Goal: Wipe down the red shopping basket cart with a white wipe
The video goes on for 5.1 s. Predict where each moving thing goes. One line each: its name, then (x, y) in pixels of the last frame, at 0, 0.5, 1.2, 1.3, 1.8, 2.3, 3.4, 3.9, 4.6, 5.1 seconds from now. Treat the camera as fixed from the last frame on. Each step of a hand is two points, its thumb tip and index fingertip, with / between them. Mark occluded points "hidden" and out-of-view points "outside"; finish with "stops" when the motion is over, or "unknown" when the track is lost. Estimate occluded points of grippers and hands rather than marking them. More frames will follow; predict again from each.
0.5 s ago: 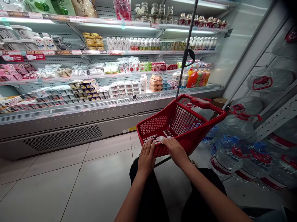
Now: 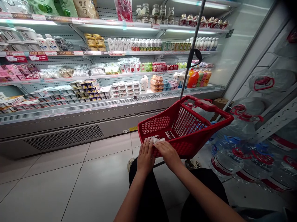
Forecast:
white wipe: (157, 141) (161, 139) (183, 134) (178, 135) (202, 129) (212, 126) (208, 127) (199, 129) (191, 128) (186, 129)
left hand: (150, 154)/(152, 141) (146, 151)/(145, 138) (167, 151)/(171, 137) (170, 151)/(175, 137) (184, 148)/(189, 135) (185, 147)/(189, 134) (167, 149)/(172, 138) (162, 150)/(169, 138) (158, 150)/(162, 137) (153, 151)/(157, 138)
right hand: (162, 149)/(154, 144) (170, 146)/(160, 140) (190, 146)/(180, 136) (189, 146)/(178, 137) (211, 141)/(199, 131) (219, 141)/(206, 129) (212, 141)/(203, 129) (206, 143)/(196, 132) (195, 141)/(186, 130) (189, 141)/(179, 132)

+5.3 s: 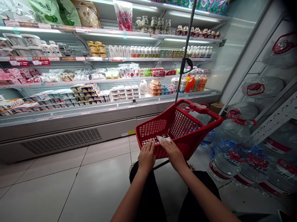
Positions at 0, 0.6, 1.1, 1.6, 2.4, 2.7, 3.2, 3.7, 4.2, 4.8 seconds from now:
red shopping basket cart: (175, 130) (176, 130) (175, 129) (170, 128) (168, 127) (169, 126) (169, 125) (170, 124) (173, 124) (174, 124)
white wipe: (163, 139) (154, 143) (179, 132) (163, 141) (171, 145) (173, 144) (184, 144) (177, 143) (171, 145) (175, 143)
left hand: (151, 154)/(155, 140) (146, 155)/(149, 143) (148, 155)/(152, 143) (156, 156)/(157, 144) (161, 153)/(163, 142) (158, 151)/(161, 140) (156, 153)/(163, 142) (156, 152)/(165, 141) (160, 150)/(167, 139) (164, 152)/(167, 139)
right hand: (172, 149)/(162, 141) (160, 154)/(150, 146) (187, 144)/(179, 133) (173, 151)/(163, 143) (179, 158)/(169, 148) (179, 157)/(170, 146) (191, 160)/(182, 148) (185, 155)/(176, 145) (176, 156)/(169, 146) (181, 156)/(175, 145)

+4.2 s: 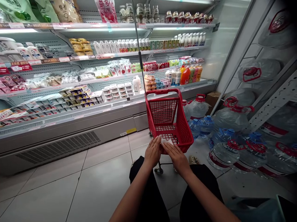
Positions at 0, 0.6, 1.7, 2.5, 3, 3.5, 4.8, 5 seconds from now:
red shopping basket cart: (167, 121) (168, 120) (168, 122) (163, 121) (161, 122) (159, 124) (169, 128) (171, 128)
white wipe: (166, 142) (171, 141) (168, 144) (191, 133) (184, 144) (186, 141) (165, 130) (166, 130)
left hand: (157, 149)/(162, 137) (160, 151)/(163, 137) (160, 151)/(162, 139) (166, 148)/(169, 142) (170, 148)/(178, 139) (171, 148)/(176, 133) (157, 136)/(161, 126) (155, 136)/(158, 123)
right hand: (173, 154)/(164, 144) (178, 153)/(170, 143) (170, 154)/(162, 146) (199, 145)/(190, 135) (190, 155)/(184, 144) (187, 152)/(183, 140) (168, 139)/(162, 127) (167, 137)/(161, 126)

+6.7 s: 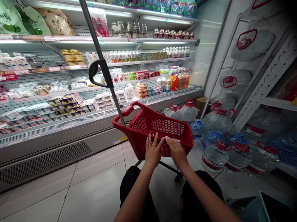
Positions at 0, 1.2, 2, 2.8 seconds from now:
white wipe: (170, 140) (168, 153) (174, 149) (172, 157)
left hand: (157, 151)/(164, 137) (164, 159)/(163, 147) (158, 156)/(154, 146) (155, 152)/(149, 136)
right hand: (175, 148)/(167, 138) (181, 161)/(170, 151) (180, 159)/(170, 149) (174, 152)/(179, 133)

